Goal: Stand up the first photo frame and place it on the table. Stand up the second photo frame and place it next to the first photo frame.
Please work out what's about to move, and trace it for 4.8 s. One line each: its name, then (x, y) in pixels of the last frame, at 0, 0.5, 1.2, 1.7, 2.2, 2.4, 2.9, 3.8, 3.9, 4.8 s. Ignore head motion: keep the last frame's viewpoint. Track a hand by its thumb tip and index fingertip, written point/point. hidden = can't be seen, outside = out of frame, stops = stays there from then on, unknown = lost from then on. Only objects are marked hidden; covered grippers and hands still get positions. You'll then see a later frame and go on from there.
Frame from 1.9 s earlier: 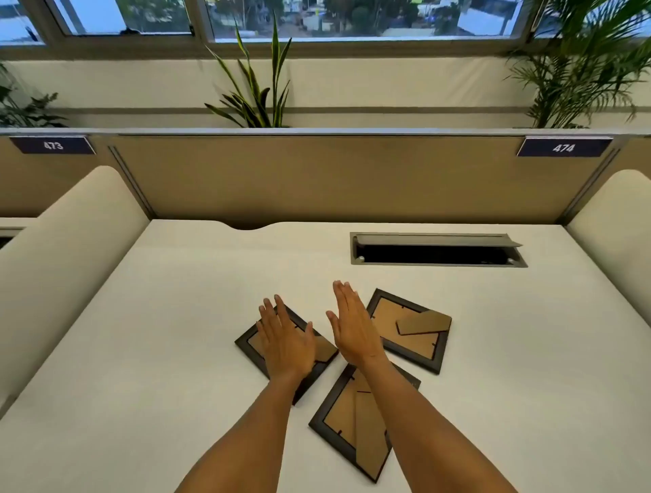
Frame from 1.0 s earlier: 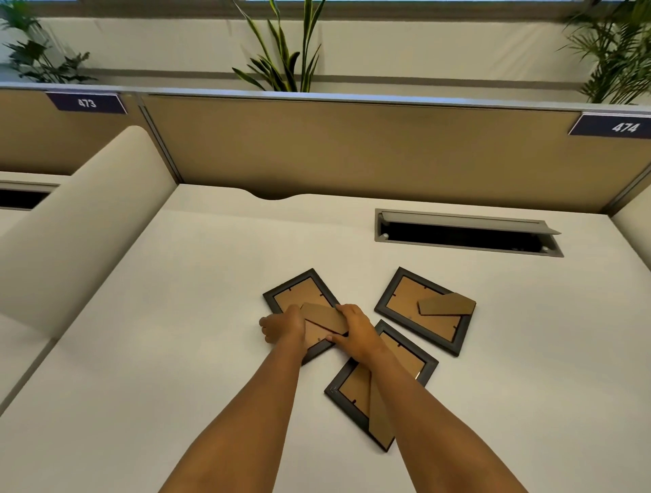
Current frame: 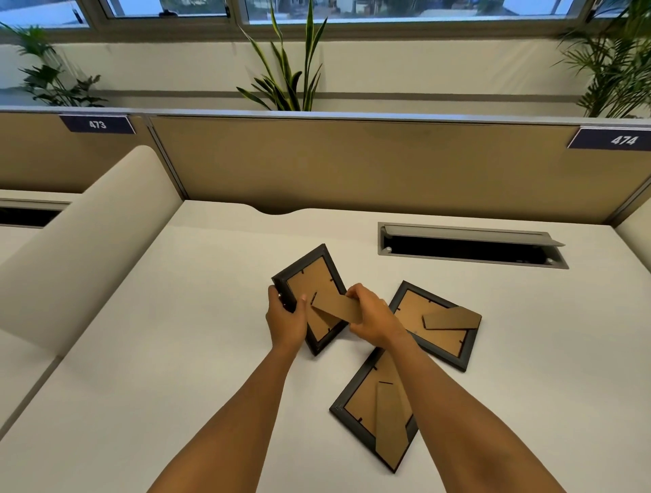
dark brown photo frame: (314, 298) (305, 296) (285, 305) (290, 298) stops
dark brown photo frame: (384, 404) (384, 404) (384, 404) (384, 404) (384, 404) (384, 404) (389, 399) (379, 369) (375, 362) (381, 323)
left hand: (305, 295)/(286, 283) (314, 298)/(309, 292) (313, 316)/(272, 304) (305, 320)/(261, 291) (317, 349)/(297, 340) (352, 365)/(342, 362) (369, 365)/(353, 366) (365, 332)/(363, 338) (360, 324)/(360, 333) (403, 343)/(384, 328)
right hand: (349, 326)/(347, 297) (335, 324)/(338, 282) (312, 333)/(307, 327) (312, 322)/(311, 304) (349, 331)/(355, 320) (381, 346)/(384, 332) (367, 396)/(396, 371) (380, 377)/(388, 353) (385, 380)/(392, 348) (404, 359)/(404, 339)

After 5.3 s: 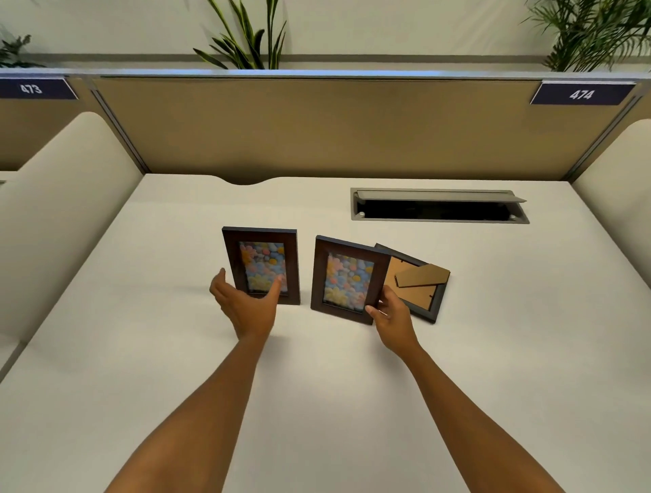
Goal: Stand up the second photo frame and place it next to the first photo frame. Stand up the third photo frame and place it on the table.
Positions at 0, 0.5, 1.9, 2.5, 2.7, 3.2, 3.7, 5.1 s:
dark brown photo frame: (262, 266) (263, 265) (243, 265) stops
dark brown photo frame: (348, 281) (334, 271) (313, 266) stops
black photo frame: (409, 282) (409, 282) (409, 282) (409, 282) (429, 314) (431, 318) (430, 318) (438, 314)
left hand: (279, 280)/(230, 270) (243, 262)/(231, 253) (308, 310)/(299, 303) (391, 337)/(387, 308) (395, 333)/(390, 305) (400, 338)/(390, 307) (399, 334)/(391, 307) (379, 288)/(382, 295)
right hand: (369, 308)/(369, 285) (356, 293)/(356, 271) (388, 308)/(389, 291) (422, 343)/(427, 334) (417, 355)/(424, 346) (434, 328)/(443, 303) (438, 332)/(441, 305) (464, 319)/(452, 301)

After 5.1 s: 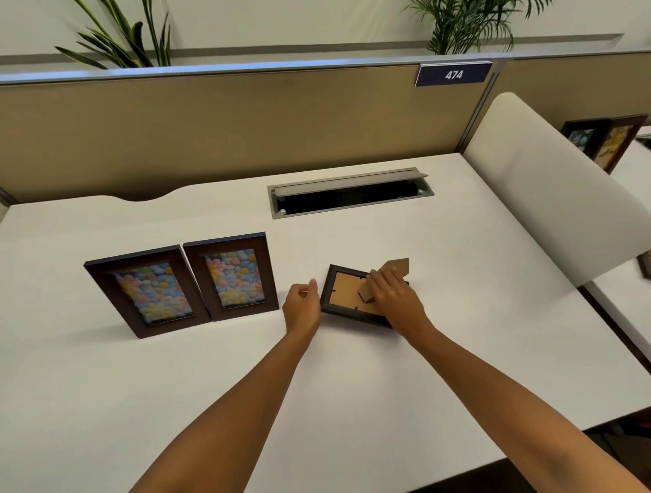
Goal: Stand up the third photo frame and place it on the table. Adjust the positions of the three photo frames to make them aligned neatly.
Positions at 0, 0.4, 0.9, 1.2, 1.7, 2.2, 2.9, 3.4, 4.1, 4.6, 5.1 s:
dark brown photo frame: (152, 292) (152, 292) (152, 292) (152, 292) (152, 292) (152, 292) (152, 292) (152, 292) (151, 292) (132, 273) (121, 236)
black photo frame: (364, 297) (364, 287) (364, 293) (367, 291) (333, 270) (328, 267) (315, 261) stops
left hand: (307, 284)/(313, 290) (333, 306)/(323, 279) (345, 297)/(344, 282) (346, 300)/(345, 281) (321, 285)/(316, 262) (309, 282)/(297, 265) (317, 322)/(289, 291) (228, 312)/(204, 300) (127, 297)/(111, 291) (106, 279)/(97, 273) (96, 240)/(84, 232)
right hand: (390, 296)/(377, 281) (386, 288)/(367, 270) (374, 291)/(372, 294) (387, 288)/(384, 287) (363, 289)/(363, 274) (343, 284)/(349, 270) (330, 280)/(341, 263) (311, 234)/(344, 213) (157, 262)/(148, 244) (136, 241)/(123, 228) (127, 196)/(130, 182)

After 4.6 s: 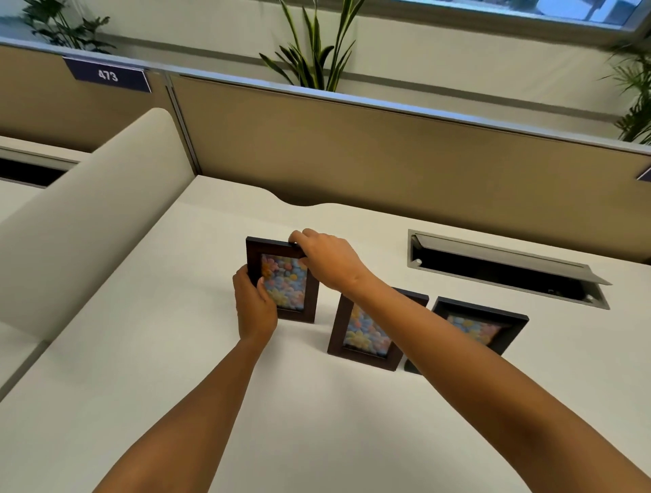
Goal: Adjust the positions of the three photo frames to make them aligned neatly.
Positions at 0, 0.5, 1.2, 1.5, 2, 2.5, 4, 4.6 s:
dark brown photo frame: (283, 281) (279, 239) (272, 223) stops
dark brown photo frame: (371, 327) (371, 327) (371, 327) (371, 327) (371, 327) (370, 318) (342, 244) (337, 236)
left hand: (259, 276)/(253, 266) (259, 234)/(252, 224) (255, 216)/(248, 208) (254, 220)/(239, 205) (321, 267)/(328, 264) (351, 303)/(343, 280) (317, 269)/(308, 250) (319, 282)/(308, 262)
right hand: (301, 254)/(295, 239) (306, 209)/(311, 197) (335, 240)/(337, 234) (352, 259)/(352, 252) (367, 294)/(371, 275) (373, 292)/(372, 273) (351, 272)/(364, 263) (348, 264)/(362, 256)

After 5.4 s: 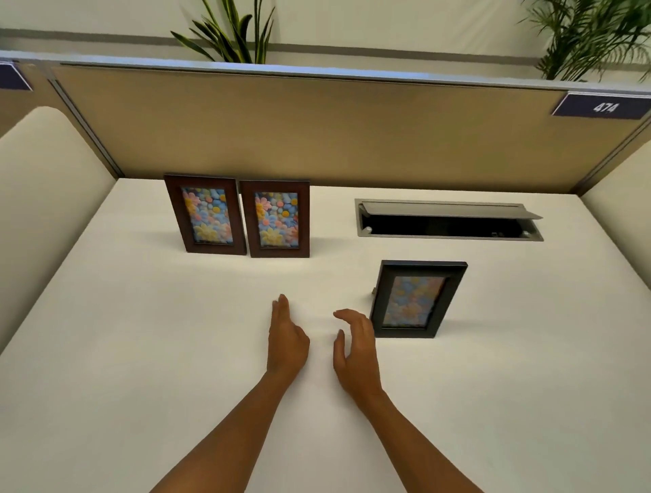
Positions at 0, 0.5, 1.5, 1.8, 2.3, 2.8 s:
black photo frame: (415, 299) (415, 299) (388, 275) (371, 255) (350, 229) (346, 222)
left hand: (292, 325)/(279, 297) (366, 352)/(353, 316) (383, 340)/(353, 302) (366, 313)/(337, 281) (346, 287)/(321, 256) (340, 283)/(318, 249)
right hand: (345, 330)/(341, 310) (427, 323)/(460, 311) (402, 304)/(415, 291) (388, 284)/(396, 270) (372, 262)/(378, 248) (368, 254)/(374, 240)

